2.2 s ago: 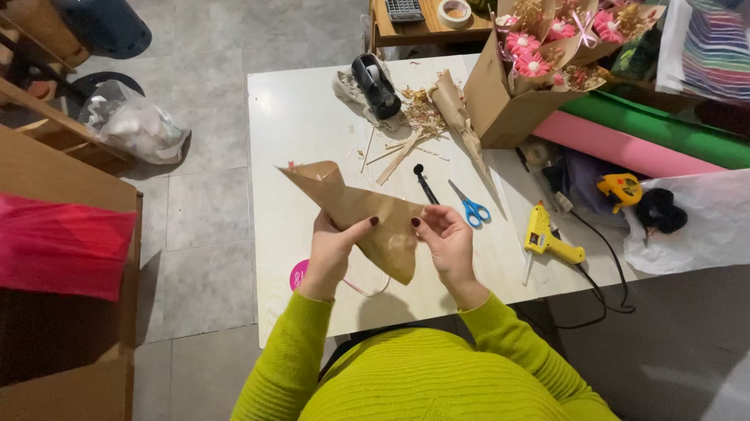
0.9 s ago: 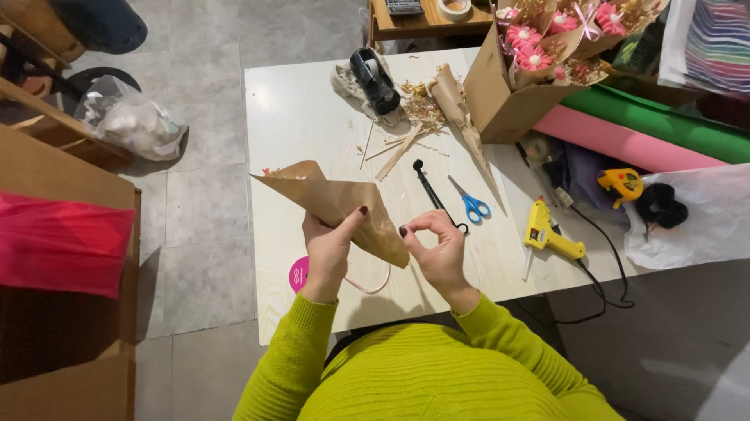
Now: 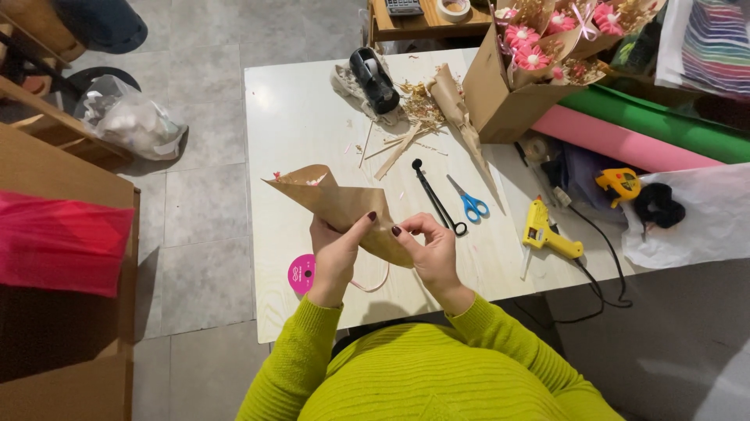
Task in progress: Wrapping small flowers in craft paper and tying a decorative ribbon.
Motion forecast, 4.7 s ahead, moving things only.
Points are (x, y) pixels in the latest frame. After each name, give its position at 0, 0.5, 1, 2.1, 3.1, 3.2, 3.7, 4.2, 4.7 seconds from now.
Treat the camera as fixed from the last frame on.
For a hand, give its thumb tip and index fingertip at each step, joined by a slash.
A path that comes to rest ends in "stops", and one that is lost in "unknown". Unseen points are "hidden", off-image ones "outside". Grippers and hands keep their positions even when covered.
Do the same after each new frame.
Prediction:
brown kraft paper sheet: (349, 213) (349, 214) (346, 214) (342, 209) (324, 210) (324, 210) (355, 219) (360, 216) (360, 209)
left hand: (369, 215)/(349, 195) (366, 217)/(346, 196) (363, 216)/(341, 196) (355, 211)/(338, 190) (336, 213)/(319, 191) (336, 213)/(319, 192) (363, 225)/(356, 201) (366, 230)/(348, 196) (382, 243)/(367, 203)
right hand: (396, 233)/(398, 231) (400, 231)/(402, 230) (405, 228)/(406, 227) (410, 218)/(409, 213) (464, 173)/(465, 160) (455, 190)/(454, 188) (423, 251)/(407, 230) (417, 231)/(417, 226) (430, 215)/(433, 211)

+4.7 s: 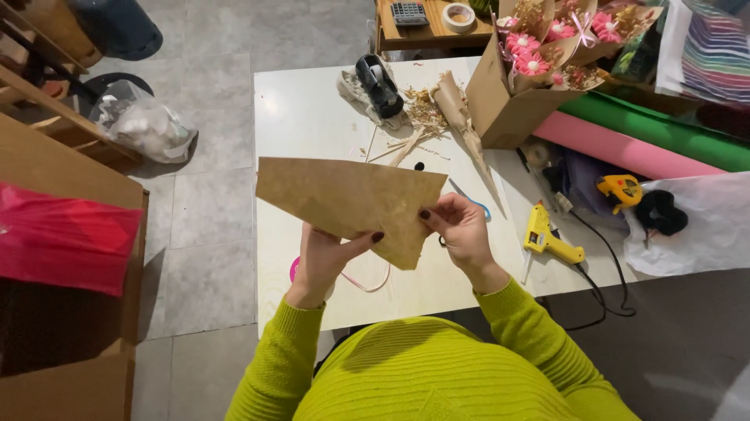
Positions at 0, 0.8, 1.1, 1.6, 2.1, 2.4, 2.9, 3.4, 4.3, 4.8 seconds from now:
brown kraft paper sheet: (355, 205) (344, 189) (345, 194) (353, 205) (348, 204) (339, 201) (334, 198) (328, 187) (331, 185) (334, 189)
blue-handled scissors: (476, 205) (476, 205) (476, 205) (476, 205) (476, 205) (476, 205) (476, 202) (444, 268) (424, 263) (425, 264)
left hand: (376, 238)/(362, 199) (361, 211)/(353, 197) (359, 211)/(354, 200) (365, 220)/(358, 213) (361, 220)/(355, 215) (356, 214)/(350, 211) (348, 212)/(339, 205) (341, 201)/(327, 193) (346, 201)/(335, 192) (351, 205)/(340, 198)
right hand: (426, 213)/(428, 209) (410, 239)/(414, 234) (416, 241)/(419, 228) (421, 210)/(423, 205) (425, 192)/(425, 178) (414, 245)/(414, 243) (477, 220)/(485, 213) (442, 282)/(440, 286) (418, 277)/(417, 281) (418, 278)/(417, 282)

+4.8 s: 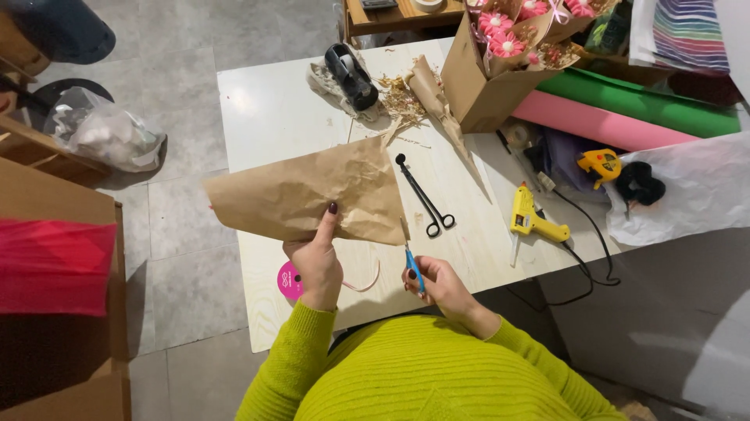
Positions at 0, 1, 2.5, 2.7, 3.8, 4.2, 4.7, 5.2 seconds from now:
brown kraft paper sheet: (313, 195) (319, 201) (335, 209) (339, 211) (349, 218) (349, 220) (354, 225) (326, 219)
blue-handled scissors: (412, 262) (415, 258) (425, 245) (430, 245) (435, 235) (433, 237) (436, 230) (471, 193)
left hand: (332, 210)/(320, 204) (340, 216)/(325, 204) (353, 228)/(346, 213) (356, 230)/(348, 214) (361, 239)/(357, 223) (363, 239)/(358, 224) (365, 243)/(360, 227) (341, 239)/(332, 223)
right hand: (407, 276)/(407, 280) (409, 270)/(410, 276) (421, 260)/(418, 261) (425, 256)/(424, 258) (429, 250)/(428, 249) (427, 249)/(426, 251) (429, 242)/(427, 240) (465, 208)/(469, 204)

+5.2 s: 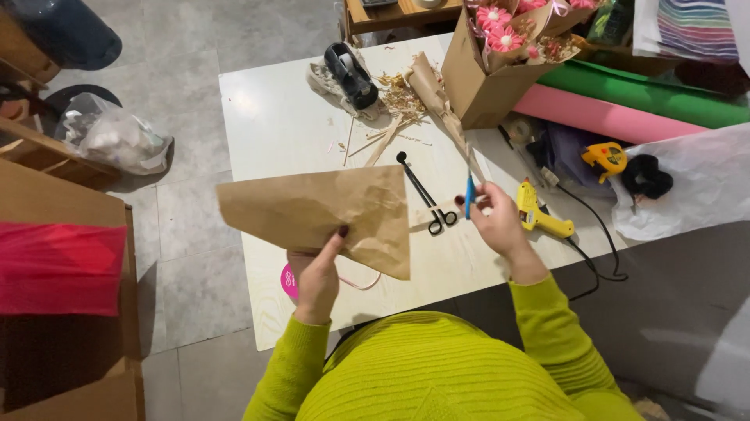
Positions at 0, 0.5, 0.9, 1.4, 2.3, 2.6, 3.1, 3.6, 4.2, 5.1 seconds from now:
brown kraft paper sheet: (325, 215) (245, 217) (287, 221) (387, 251) (370, 240) (377, 240) (388, 241) (385, 246) (395, 242) (395, 242)
white and pink flower on a stick: hidden hidden hidden hidden (354, 202) (355, 212) (370, 214) (374, 209) (362, 214) (362, 213)
thin kraft paper strip: (431, 223) (422, 211) hidden hidden hidden hidden hidden hidden hidden hidden
left hand: (340, 235)/(330, 219) (271, 233)/(256, 217) (302, 238)/(289, 222) (368, 268)/(377, 223) (362, 232)/(361, 205) (352, 233)/(358, 212) (368, 235)/(376, 218) (369, 237)/(348, 214) (377, 266)/(371, 241) (380, 263)/(377, 238)
right hand: (465, 202)/(469, 199) (466, 201)/(474, 195) (426, 132)/(428, 127) (341, 209)/(315, 212) (378, 230)/(373, 187) (409, 210)/(402, 198) (398, 240)/(400, 227) (398, 254)/(401, 241) (393, 236)/(390, 232) (379, 221)/(380, 219)

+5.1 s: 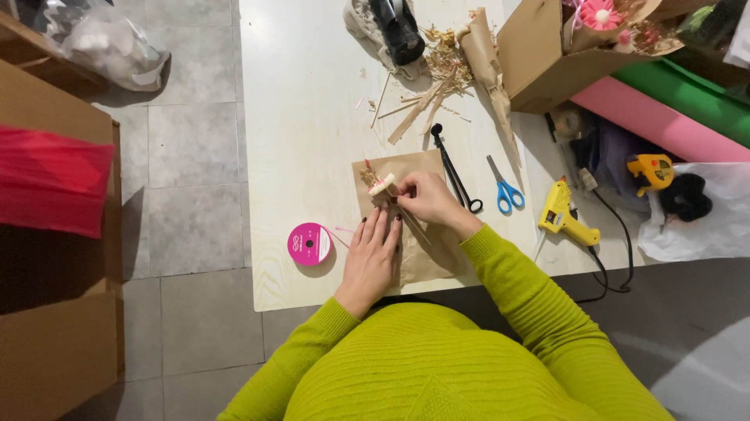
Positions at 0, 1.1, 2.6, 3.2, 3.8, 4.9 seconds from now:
white and pink flower on a stick: (384, 188) (406, 177) (406, 177) (387, 179) (385, 180) (380, 186)
yellow dried flower sprig: hidden hidden (452, 93) (393, 100) (379, 118) (365, 143)
left hand: (395, 246)/(397, 218) (390, 193)/(391, 184) (433, 112)/(436, 109) (377, 189)/(365, 180) (395, 166)/(351, 161) (384, 176)/(348, 166)
right hand: (399, 198)/(400, 196) (506, 114)/(532, 97) (487, 130)/(499, 93) (396, 104)/(395, 87) (386, 123)/(381, 112) (372, 142)/(365, 136)

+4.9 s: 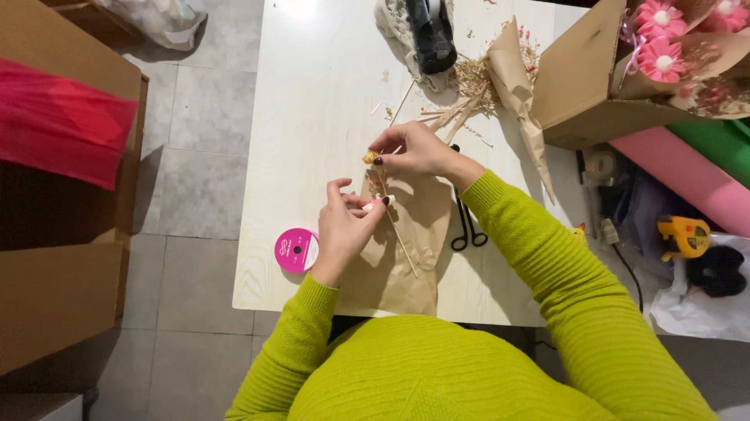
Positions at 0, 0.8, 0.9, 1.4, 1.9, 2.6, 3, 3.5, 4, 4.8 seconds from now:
yellow dried flower sprig: (371, 159) (392, 167) (391, 166) (389, 179) stops
left hand: (382, 201)/(349, 182) (384, 205)/(352, 184) (382, 204)/(353, 184) (385, 204)/(369, 186) (385, 206)/(367, 185) (384, 205)/(375, 186) (385, 203)/(373, 186) (385, 205)/(373, 185) (386, 205)/(372, 186) (392, 206)/(369, 179)
right hand: (379, 160)/(374, 151) (398, 171)/(395, 161) (398, 173)/(394, 160) (400, 178)/(386, 170) (402, 187)/(390, 176) (391, 180)/(391, 170) (383, 175)/(386, 169) (377, 184)/(381, 177) (395, 178)/(395, 171) (411, 171)/(407, 154)

